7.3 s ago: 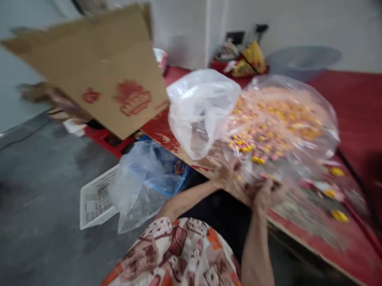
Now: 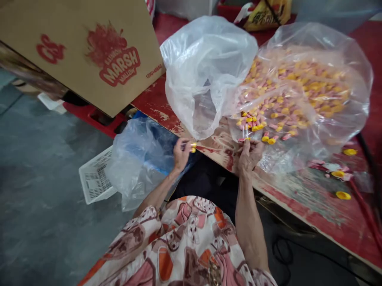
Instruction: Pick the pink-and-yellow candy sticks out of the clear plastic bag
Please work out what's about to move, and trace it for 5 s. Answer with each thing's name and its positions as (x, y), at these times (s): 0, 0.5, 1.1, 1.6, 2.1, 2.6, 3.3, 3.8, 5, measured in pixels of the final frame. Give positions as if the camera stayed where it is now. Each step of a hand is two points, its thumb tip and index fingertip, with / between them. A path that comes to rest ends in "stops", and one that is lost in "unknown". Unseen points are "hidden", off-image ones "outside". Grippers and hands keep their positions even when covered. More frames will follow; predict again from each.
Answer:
bunch of pink-and-yellow candy sticks: (190, 147) (184, 128) hidden hidden hidden hidden hidden hidden hidden
pink-and-yellow candy stick: (244, 140) (245, 140) (245, 141) (232, 137) (232, 140) (232, 142) hidden hidden hidden
left hand: (191, 141)/(190, 142) (185, 128)/(186, 125) (208, 115)/(207, 114) (224, 137)/(225, 134) (226, 144)/(226, 137) (233, 138)/(225, 136) (234, 142)/(231, 140) (237, 140)/(235, 138) (232, 138)/(231, 139)
right hand: (249, 139)/(248, 144) (248, 138)/(246, 144) (249, 140)/(249, 145) (241, 135)/(239, 141) unknown

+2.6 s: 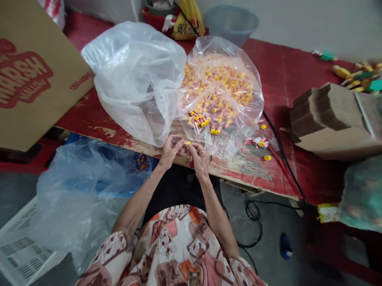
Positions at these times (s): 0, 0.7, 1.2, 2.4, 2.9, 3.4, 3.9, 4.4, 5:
pink-and-yellow candy stick: (186, 143) hidden hidden hidden (191, 134) (189, 131) (186, 133) (197, 142) (197, 141)
pink-and-yellow candy stick: hidden hidden hidden (205, 134) (206, 134) (199, 135) (197, 135) hidden hidden
left hand: (185, 140)/(180, 139) (190, 142)/(187, 141) (191, 139)/(189, 138) (187, 139)/(186, 140) (197, 123)/(197, 122) (195, 119)/(190, 120) (193, 122)/(189, 122) (198, 138)/(196, 135) (200, 138)/(197, 135)
right hand: (190, 143)/(189, 147) (220, 134)/(217, 129) (218, 131)/(216, 132) (206, 136)/(204, 135) (209, 135)/(206, 134) (201, 136)/(198, 134) (197, 137)/(195, 136) (213, 139)/(209, 132) (214, 140)/(210, 136)

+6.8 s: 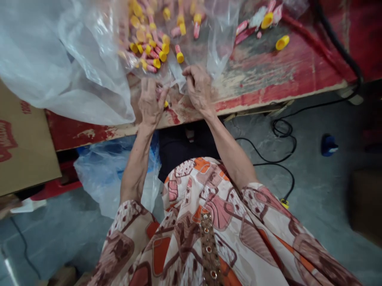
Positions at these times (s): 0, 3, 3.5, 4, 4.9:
pink-and-yellow candy stick: (165, 104) hidden (155, 103) (174, 105) hidden
pink-and-yellow candy stick: hidden hidden (153, 95) (172, 95) hidden
pink-and-yellow candy stick: hidden (162, 73) (171, 64) (172, 63) (179, 60)
right hand: (189, 77)/(182, 78) (164, 75)/(165, 70) (172, 64)/(172, 69) (173, 63)/(173, 72) (181, 62)/(181, 65)

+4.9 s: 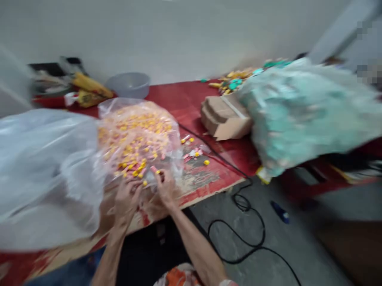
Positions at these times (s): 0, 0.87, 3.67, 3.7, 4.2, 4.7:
pink-and-yellow candy stick: (155, 170) (159, 166) (163, 166) stops
left hand: (140, 183)/(141, 184) (150, 181)/(154, 172) (153, 188)/(155, 184) (153, 188)/(155, 184) (142, 177)/(146, 174) (144, 172)/(146, 164)
right hand: (157, 171)/(156, 172) (158, 170)/(158, 168) (164, 169)/(163, 168) (164, 169)/(163, 169) (166, 170)/(166, 170) (166, 169)/(166, 170)

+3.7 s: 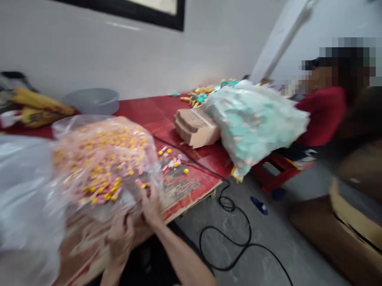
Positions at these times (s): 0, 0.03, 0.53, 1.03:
left hand: (130, 211)/(133, 206) (130, 211)/(133, 206) (117, 201)/(121, 197) (120, 194)/(122, 185)

